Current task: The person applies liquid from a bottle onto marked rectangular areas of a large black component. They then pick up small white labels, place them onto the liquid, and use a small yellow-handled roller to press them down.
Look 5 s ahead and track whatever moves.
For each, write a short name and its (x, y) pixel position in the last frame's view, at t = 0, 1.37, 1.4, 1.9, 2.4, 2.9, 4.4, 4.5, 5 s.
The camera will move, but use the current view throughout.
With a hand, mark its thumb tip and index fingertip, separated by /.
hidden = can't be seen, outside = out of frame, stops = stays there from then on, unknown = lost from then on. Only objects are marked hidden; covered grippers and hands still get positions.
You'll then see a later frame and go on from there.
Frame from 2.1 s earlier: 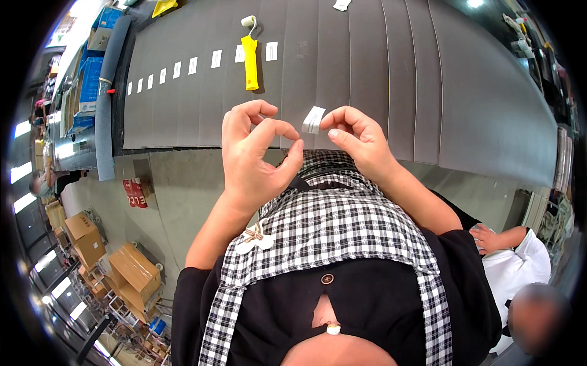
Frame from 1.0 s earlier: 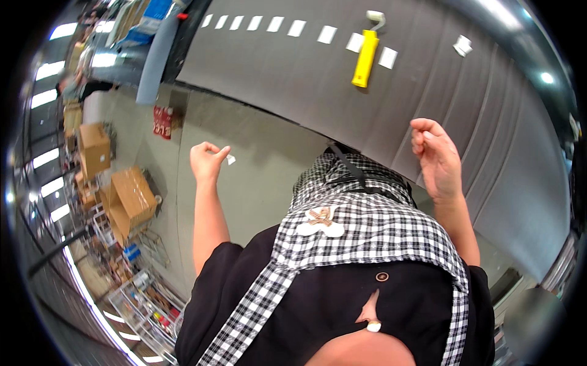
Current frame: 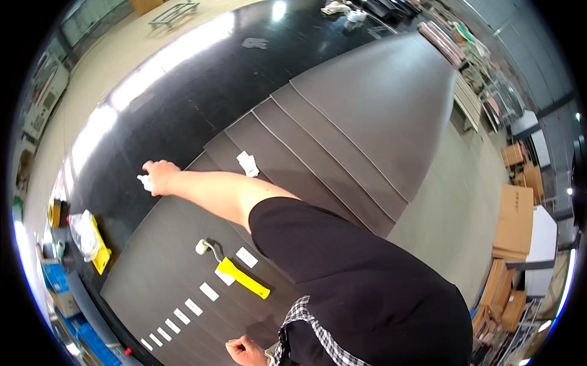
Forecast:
white squeeze bottle: (147, 182) (301, 239) (300, 238) (273, 244) (262, 245) (265, 243) (276, 249) (278, 249) (265, 249)
left hand: (242, 335)/(242, 341) (311, 287)/(309, 293) (313, 287)/(310, 292) (322, 282)/(316, 285) stops
right hand: (153, 196)/(147, 173) (311, 224)/(303, 207) (311, 222)/(302, 207) (287, 228)/(283, 210) (273, 237)/(272, 221) (277, 235)/(276, 219) (293, 246)/(291, 228) (294, 248)/(291, 230) (276, 247)/(273, 228)

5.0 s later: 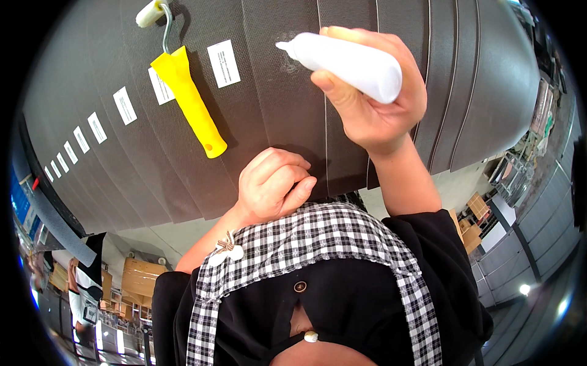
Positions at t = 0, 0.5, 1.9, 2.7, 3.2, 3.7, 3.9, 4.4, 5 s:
white squeeze bottle: (346, 64) (356, 93) (363, 86) (363, 75) (219, 10) hidden hidden hidden hidden
small white label: hidden hidden hidden hidden outside outside outside outside (335, 135)
left hand: (316, 177)/(304, 176) (315, 176)/(303, 177) (318, 179)/(305, 178) (322, 180)/(303, 134) (216, 2)/outside unknown
right hand: (304, 78)/(334, 40) (320, 102)/(347, 65) (325, 92)/(354, 59) (400, 82)/(364, 59) (303, 22)/(242, 18) unknown

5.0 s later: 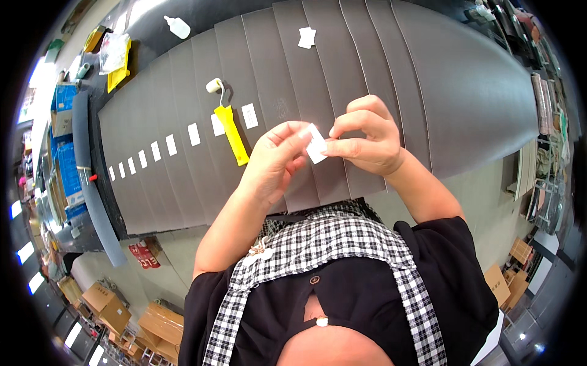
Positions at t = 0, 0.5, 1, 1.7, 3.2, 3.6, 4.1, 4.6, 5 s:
yellow-handled roller: (229, 128) (229, 128) (229, 128) (229, 128) (241, 135) (290, 147) (293, 131) (299, 132) (297, 136)
small white label: (316, 144) (281, 145) (277, 108) (282, 108) (282, 100) stops
left hand: (301, 126)/(313, 129) (269, 149)/(267, 148) (298, 156)/(293, 146) (303, 150)/(287, 122) (265, 163)/(225, 142) (287, 188)/(268, 162) (292, 175)/(287, 168) stops
right hand: (330, 143)/(328, 147) (284, 137)/(283, 134) (274, 99)/(274, 97) (279, 100)/(278, 96) (273, 163)/(266, 142) (287, 149)/(282, 157) (292, 126)/(286, 137) (296, 126)/(291, 139) (294, 132)/(289, 145)

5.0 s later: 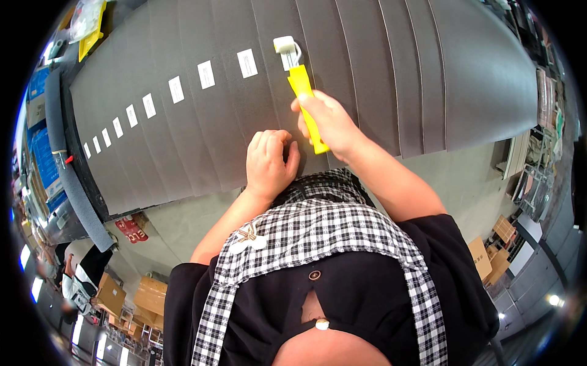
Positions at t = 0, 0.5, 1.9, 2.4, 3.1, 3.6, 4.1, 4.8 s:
white squeeze bottle: hidden hidden hidden hidden outside outside outside (417, 116)
yellow-handled roller: (305, 99) (310, 126) (311, 118) (312, 130) (223, 107) (218, 119) stops
left hand: (293, 145)/(288, 138) (295, 146)/(290, 140) (296, 148)/(290, 148) (294, 150)/(287, 144) (243, 105)/(201, 91) outside outside (354, 138)/(356, 115)
right hand: (300, 94)/(292, 108) (306, 127)/(299, 139) (305, 118)/(300, 130) (310, 128)/(303, 142) (240, 116)/(236, 90) (320, 123)/(315, 105) (379, 98)/(360, 87) (434, 107)/(398, 102)

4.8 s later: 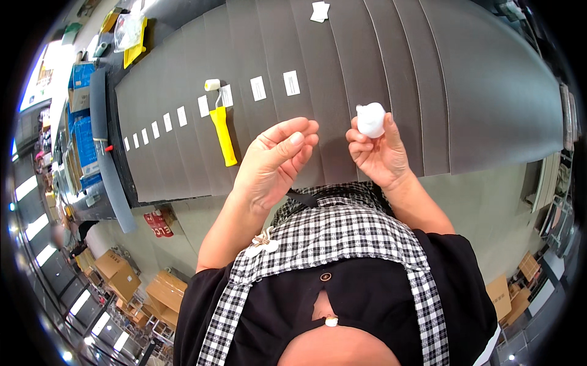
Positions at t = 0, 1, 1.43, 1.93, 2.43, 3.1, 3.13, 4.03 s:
white squeeze bottle: (371, 120) (370, 81) (352, 60) (342, 64) (344, 76) (345, 72) (344, 69) (351, 83)
left hand: (294, 136)/(302, 120) (319, 155)/(323, 152) (329, 153)/(335, 144) (327, 154)/(333, 146) (326, 155)/(334, 146) stops
right hand: (391, 111)/(358, 111) (384, 72)/(367, 70) (341, 68)/(348, 55) (327, 73)/(337, 60) (326, 84)/(338, 70) (326, 80)/(339, 67) (326, 78)/(339, 66) (332, 92)/(345, 76)

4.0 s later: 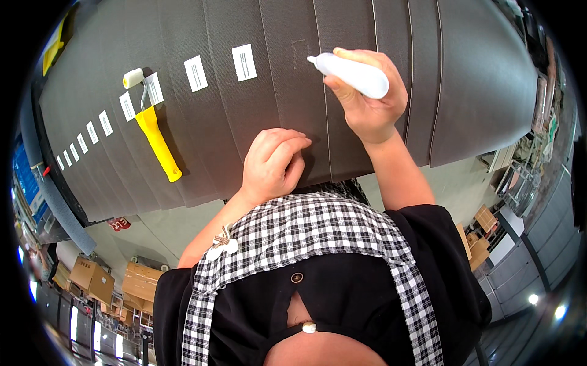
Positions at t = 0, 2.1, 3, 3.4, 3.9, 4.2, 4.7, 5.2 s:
white squeeze bottle: (352, 74) (338, 67) (322, 69) (333, 75) (341, 58) (343, 78) (301, 60) hidden
left hand: (293, 149)/(304, 143) (291, 151)/(302, 144) (291, 153)/(301, 145) (289, 152)/(300, 145) (289, 152)/(300, 146) (289, 153)/(300, 146) (299, 117)/(264, 69) outside
right hand: (318, 78)/(340, 58) (314, 75)/(333, 56) (303, 78)/(322, 57) (314, 83)/(333, 60) (316, 67)/(334, 48) (317, 85)/(336, 66) (336, 52)/(295, 47) outside

